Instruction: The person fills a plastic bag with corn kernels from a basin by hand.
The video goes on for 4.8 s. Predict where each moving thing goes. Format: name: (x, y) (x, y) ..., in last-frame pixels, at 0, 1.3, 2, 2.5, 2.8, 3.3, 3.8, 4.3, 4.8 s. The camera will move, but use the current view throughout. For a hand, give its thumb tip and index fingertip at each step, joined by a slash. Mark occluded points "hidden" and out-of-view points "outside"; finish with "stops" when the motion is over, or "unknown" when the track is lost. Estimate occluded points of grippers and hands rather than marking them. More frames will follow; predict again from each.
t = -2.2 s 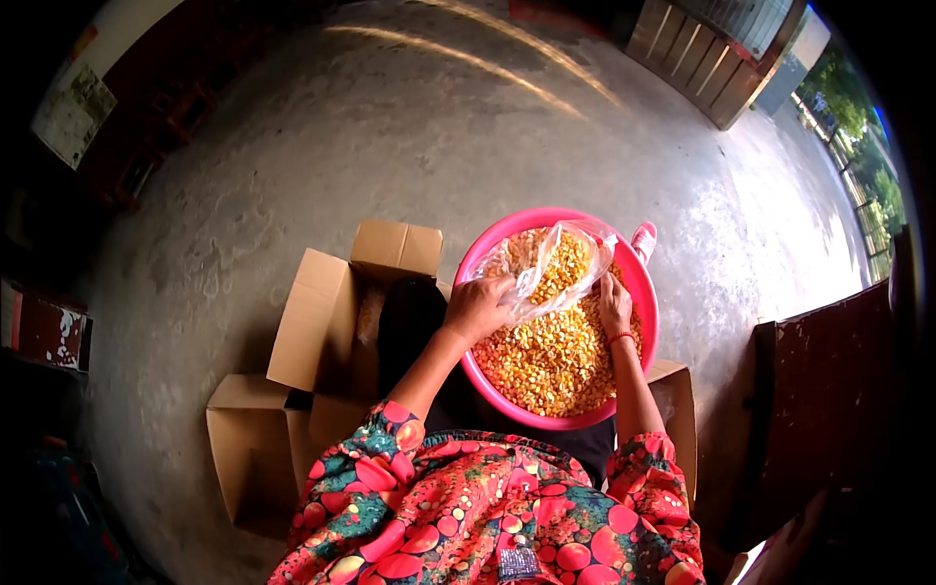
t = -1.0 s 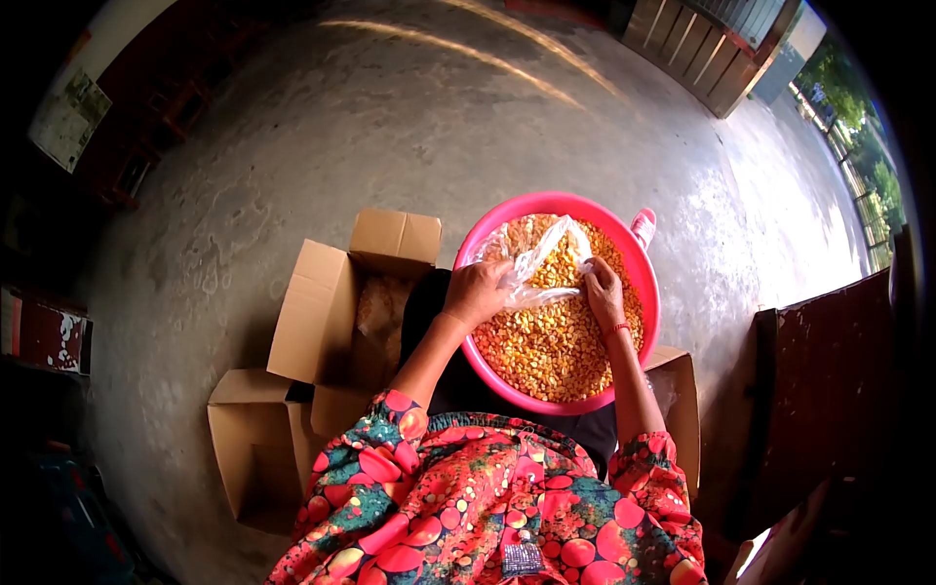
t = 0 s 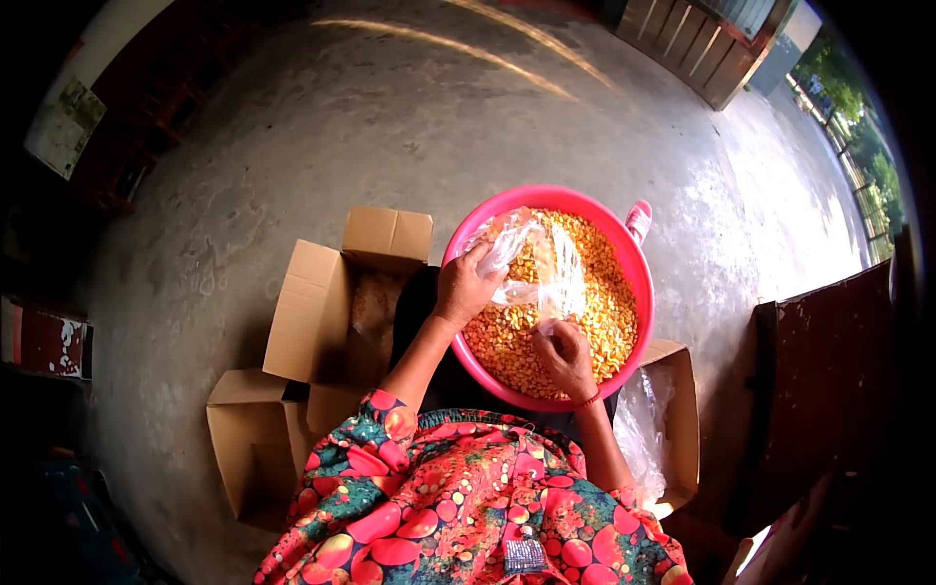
clear plastic bag with corn kernels: (529, 260) (527, 267) (489, 252) (494, 254) (501, 258) (513, 261) (514, 261) (512, 265) (503, 246)
left hand: (503, 271)/(497, 246) (546, 323)/(531, 262) (463, 231)/(478, 224) (469, 247)/(477, 241) (493, 265)/(488, 244) (503, 272)/(503, 252) (509, 276)/(510, 257) (515, 276)/(510, 252) (517, 230)/(512, 204)
right hand: (536, 338)/(541, 340) (557, 345)/(559, 333) (500, 355)/(488, 339) (552, 280)/(551, 257) (557, 273)/(564, 245) (539, 348)/(540, 298) (552, 302)/(563, 265) (559, 306)/(570, 268) (533, 264)/(539, 225)

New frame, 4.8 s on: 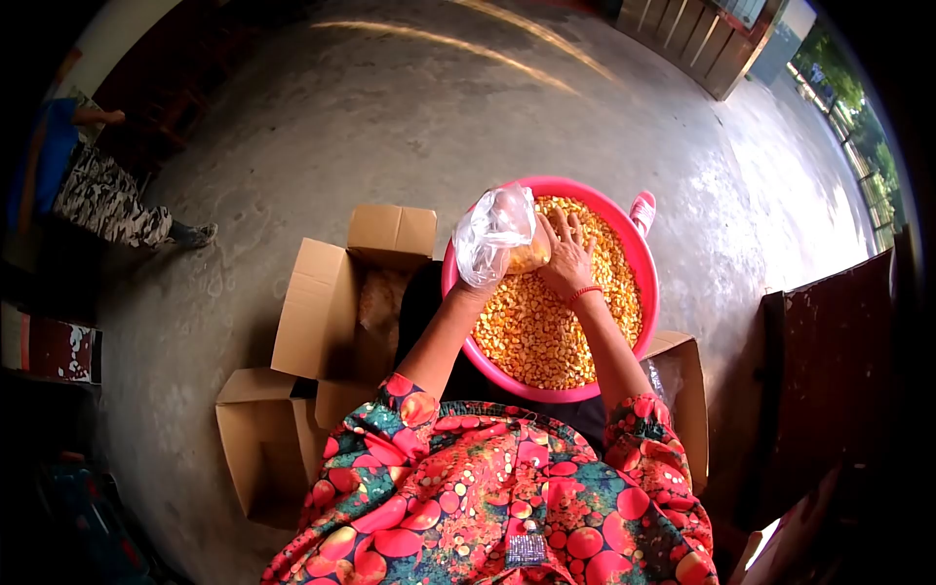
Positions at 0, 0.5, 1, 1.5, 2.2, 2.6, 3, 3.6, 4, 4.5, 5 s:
clear plastic bag with corn kernels: (503, 237) (504, 215) (524, 212) (538, 235) (552, 260) (555, 269) (542, 265) stops
left hand: (517, 221)/(511, 195) (511, 191)/(519, 177) (530, 186)/(536, 177) (562, 250)/(559, 214) (496, 281)/(503, 271) (531, 292)/(528, 278) (499, 277)/(504, 268) (527, 299)/(520, 280) (506, 285)/(508, 274) (508, 276)/(509, 268) (480, 270)/(510, 291)
right hand: (535, 256)/(541, 216) (496, 317)/(491, 292) (573, 303)/(568, 273) (577, 297)/(579, 263) (612, 300)/(612, 287) (616, 310)/(617, 299) (592, 327)/(586, 307) (600, 310)/(599, 285) (570, 305)/(568, 280) (541, 319)/(534, 298) (540, 322)/(535, 287)

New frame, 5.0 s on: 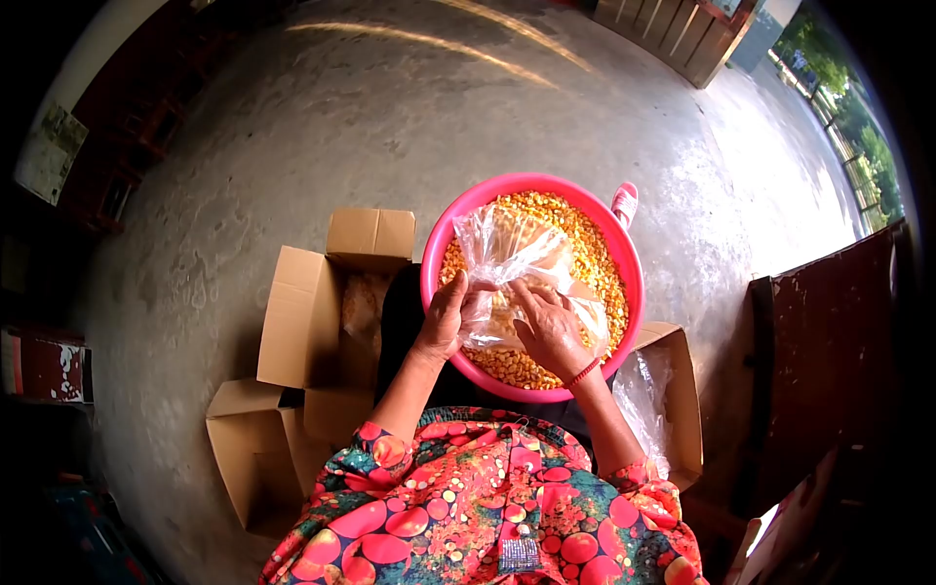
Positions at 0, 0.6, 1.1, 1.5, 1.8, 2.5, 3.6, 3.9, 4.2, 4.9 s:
left hand: (457, 273)/(490, 293) (453, 255)/(479, 255) (515, 296)/(517, 293) (480, 265)/(489, 287) (487, 284)/(501, 310) (487, 274)/(506, 287) (484, 271)/(504, 279) (476, 265)/(494, 268) (473, 263)/(490, 270) (488, 269)/(502, 274)
right hand: (522, 323)/(515, 288) (529, 321)/(520, 287) (604, 271)/(579, 273) (555, 290)/(547, 272) (566, 279)/(557, 270) (580, 267)/(577, 243) (618, 211)/(607, 214) (558, 235)/(546, 240) (557, 245)/(549, 250) (579, 270)/(570, 257)

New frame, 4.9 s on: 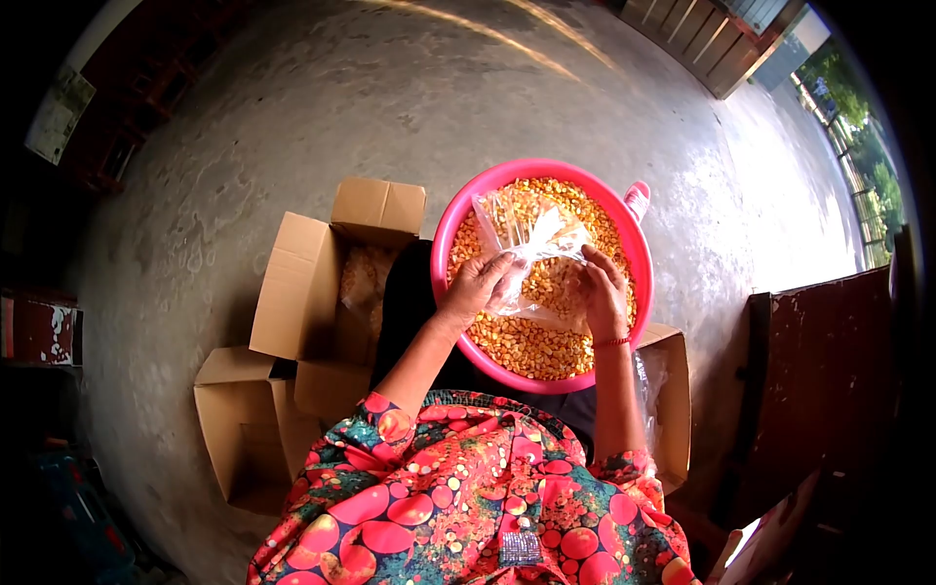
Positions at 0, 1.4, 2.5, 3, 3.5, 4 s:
left hand: (504, 252)/(518, 259) (510, 259)/(525, 270) (507, 255)/(521, 258) (506, 257)/(512, 258) (505, 267)/(506, 263) (573, 318)/(579, 284)
right hand: (593, 263)/(585, 249) (648, 240)/(641, 242) (578, 303)/(590, 273) (613, 315)/(621, 291) (629, 336)/(625, 320) (652, 384)/(638, 329)

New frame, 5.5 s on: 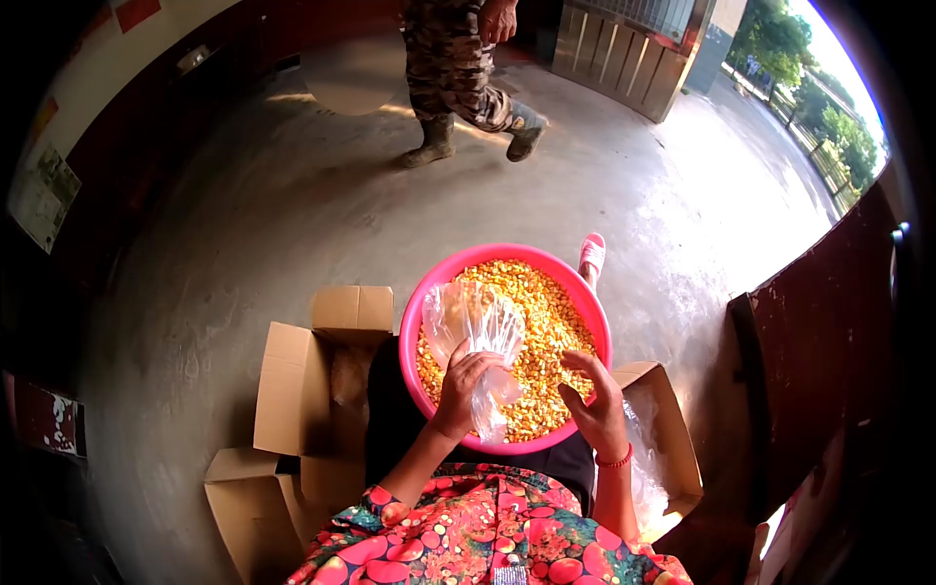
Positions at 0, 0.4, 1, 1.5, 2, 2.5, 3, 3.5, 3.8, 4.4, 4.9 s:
clear plastic bag with corn kernels: (475, 339) (491, 354) (550, 355) (463, 399) (434, 334) (496, 355) (546, 397) (544, 403) (549, 388) (551, 386) (539, 385)
left hand: (499, 376)/(502, 369) (544, 410)/(542, 369) (496, 396)/(462, 319) (502, 372)/(501, 350) (445, 320)/(459, 336) (493, 363)/(493, 351) (526, 379)/(527, 335) (510, 401)/(513, 351) (526, 392)/(524, 378) (541, 407)/(541, 400) (531, 394)/(528, 390)
right hand: (558, 394)/(566, 356) (495, 350)/(504, 304) (561, 351)/(549, 323) (472, 392)/(455, 355) (501, 372)/(502, 334) (481, 393)/(490, 346) (487, 394)/(489, 361) (483, 387)/(478, 369) (496, 382)/(496, 378) (632, 332)/(615, 345) (609, 341)/(603, 327)

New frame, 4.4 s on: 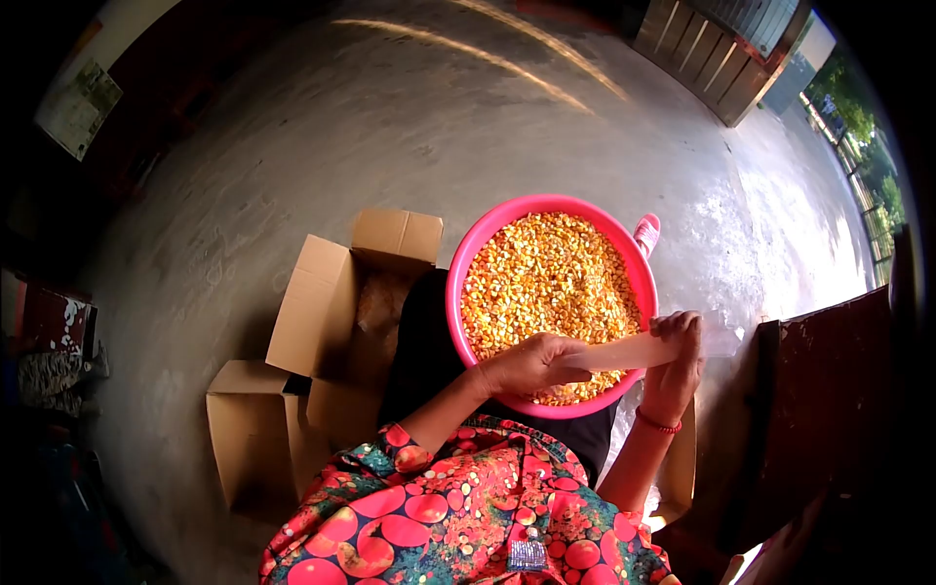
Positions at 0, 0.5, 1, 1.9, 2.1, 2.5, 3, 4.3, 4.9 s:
clear plastic bag with corn kernels: (607, 355) (594, 351) (589, 338) (323, 265) (322, 283) (349, 292) (364, 322) (356, 326) (350, 327)
left hand: (593, 376)/(591, 369) (589, 360)/(584, 354) (572, 344)/(582, 327) (352, 240)/(366, 268) (336, 270)/(348, 288) (355, 301)/(357, 305) (400, 350)/(396, 352) (410, 354)/(406, 354) (373, 336)/(379, 336)
right hand: (699, 321)/(679, 330) (670, 324)/(666, 309) (671, 329)/(668, 312) (660, 347)/(655, 331) (650, 343)/(646, 329) (634, 339)/(633, 330) (629, 346)/(628, 339) (591, 353)/(589, 349) (588, 358)/(587, 355)

